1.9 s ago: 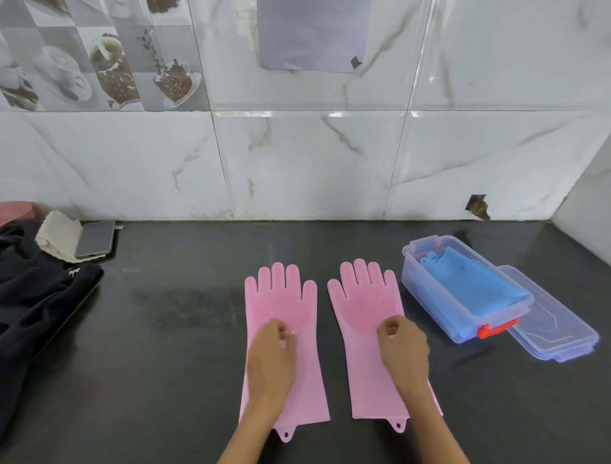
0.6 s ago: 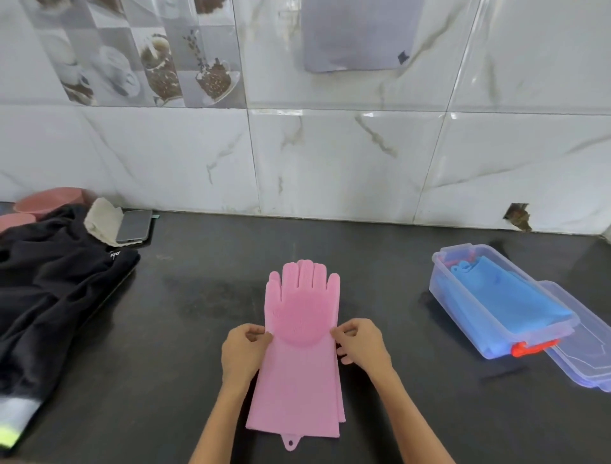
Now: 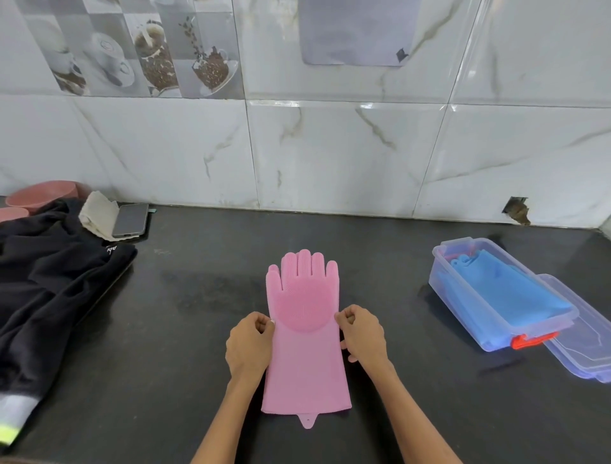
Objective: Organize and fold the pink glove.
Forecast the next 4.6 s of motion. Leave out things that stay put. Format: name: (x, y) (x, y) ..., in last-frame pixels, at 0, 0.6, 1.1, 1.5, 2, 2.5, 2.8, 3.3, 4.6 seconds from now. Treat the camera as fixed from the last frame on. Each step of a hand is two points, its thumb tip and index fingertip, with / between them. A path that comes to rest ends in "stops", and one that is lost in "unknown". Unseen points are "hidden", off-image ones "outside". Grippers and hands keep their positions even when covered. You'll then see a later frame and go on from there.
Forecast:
pink rubber glove: (305, 335) (310, 334) (329, 351) (329, 350) (330, 349) (328, 349) (328, 349) (328, 332) (324, 293)
left hand: (267, 321)/(270, 326) (277, 319)/(276, 330) (297, 333)/(292, 344) (294, 329)/(286, 345) (289, 359)/(299, 354) (273, 361)/(292, 356) (274, 360)/(295, 359) (301, 319)/(293, 338) (302, 301)/(286, 307)
right hand: (341, 313)/(340, 324) (347, 330)/(347, 339) (361, 341)/(367, 351) (360, 341)/(367, 352) (371, 353)/(350, 344) (386, 378)/(360, 363) (384, 375)/(361, 366) (354, 331)/(349, 330) (351, 289)/(357, 308)

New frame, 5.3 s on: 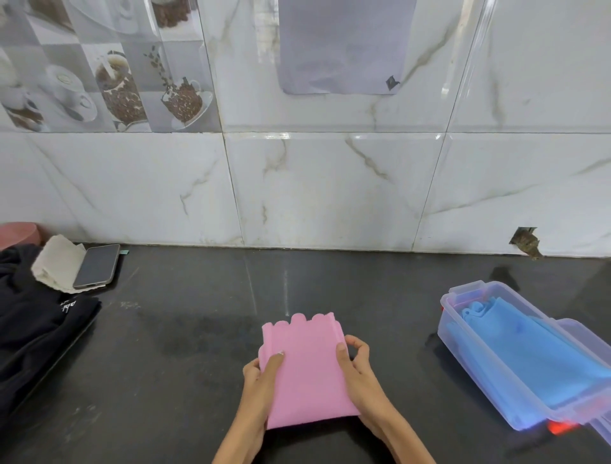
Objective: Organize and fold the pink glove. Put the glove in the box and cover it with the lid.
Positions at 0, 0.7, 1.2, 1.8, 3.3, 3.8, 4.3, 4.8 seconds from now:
pink rubber glove: (307, 373) (437, 331) (531, 340) (373, 341) (366, 360) (380, 368) (356, 362) (356, 362)
clear plastic lid: (592, 346) (592, 346) (592, 346) (592, 346) (592, 346) (592, 346) (592, 346) (592, 378)
left hand: (280, 355)/(273, 360) (399, 314)/(397, 309) (490, 315)/(471, 304) (339, 319)/(327, 307) (352, 366)/(356, 314) (371, 330)/(355, 290) (556, 381)/(528, 330) (584, 391)/(530, 352)
right hand: (337, 341)/(338, 340) (485, 308)/(485, 294) (586, 323)/(578, 311) (416, 337)/(418, 316) (351, 344)/(359, 308) (431, 333)/(420, 308) (592, 423)/(594, 396) outside

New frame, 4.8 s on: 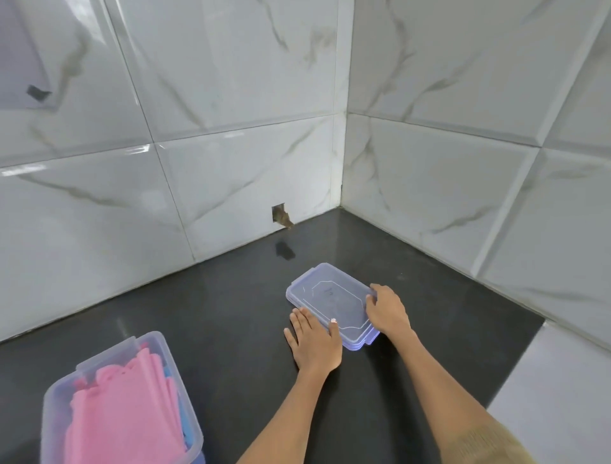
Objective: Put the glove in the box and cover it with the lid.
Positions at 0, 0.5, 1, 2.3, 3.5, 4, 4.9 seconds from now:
pink rubber glove: (124, 416) (124, 416) (124, 416) (124, 416) outside outside outside
clear plastic box with red latches: (124, 416) (124, 416) (124, 416) outside outside outside outside
clear plastic lid: (333, 303) (304, 321) (127, 426) outside outside outside (63, 458)
left hand: (329, 317)/(298, 306) (275, 327)/(261, 308) outside/(63, 402) outside outside outside outside/(51, 423)
right hand: (369, 295)/(372, 287) (342, 316)/(340, 305) (198, 394)/(199, 358) (118, 414)/(117, 375) outside/(69, 434) outside/(97, 453) (139, 415)/(150, 406)

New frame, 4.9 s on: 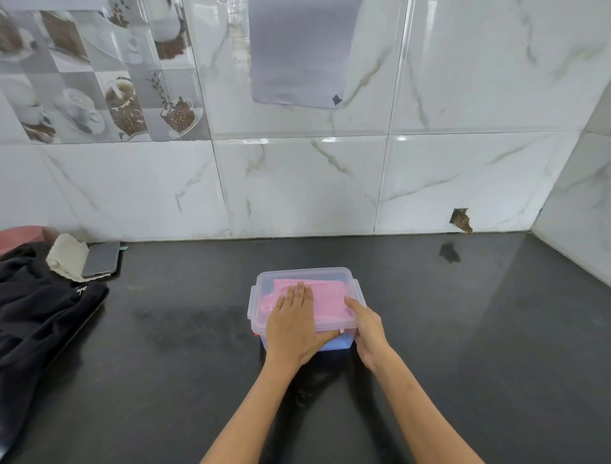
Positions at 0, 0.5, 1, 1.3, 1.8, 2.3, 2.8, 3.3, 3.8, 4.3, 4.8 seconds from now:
left hand: (339, 323)/(304, 279) (339, 322)/(304, 278) (339, 323)/(304, 278) (340, 323)/(304, 278) (329, 318)/(308, 279) (313, 319)/(292, 283) (239, 303)/(240, 309) (262, 306)/(252, 313) (263, 302)/(244, 298) (258, 298)/(247, 291) (246, 290)/(269, 282)
right hand: (343, 301)/(343, 303) (347, 297)/(366, 291) (353, 294)/(368, 286) (355, 295)/(363, 286) (334, 285)/(342, 264) (298, 323)/(310, 287) (294, 331)/(308, 285) (294, 329)/(309, 284) (293, 328)/(309, 284) (293, 324)/(306, 284) (361, 285)/(342, 281)

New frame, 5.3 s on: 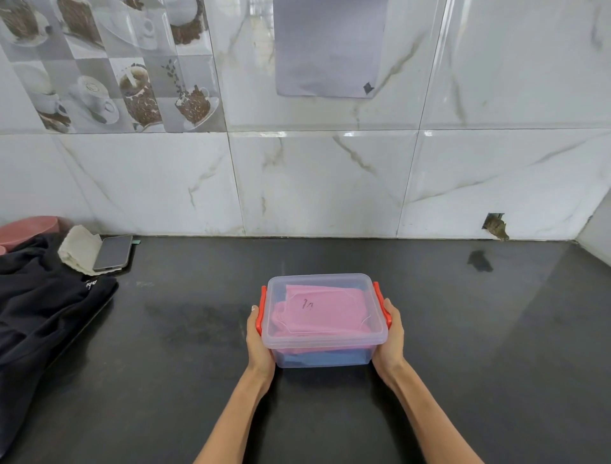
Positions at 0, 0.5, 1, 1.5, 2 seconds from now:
pink rubber glove: (323, 311) (336, 307) (441, 327) (482, 337) (484, 338)
clear plastic box with red latches: (324, 324) (336, 320) (435, 339) (478, 349) (480, 350)
clear plastic lid: (324, 309) (336, 306) (439, 326) (482, 334) (483, 334)
left hand: (258, 306)/(285, 294) (273, 295)/(303, 291) (368, 278)/(397, 292) (422, 297)/(439, 304) (423, 311)/(417, 301)
right hand: (382, 302)/(357, 300) (396, 304)/(373, 296) (516, 360)/(497, 338) (527, 387)/(540, 380) (532, 391)/(548, 386)

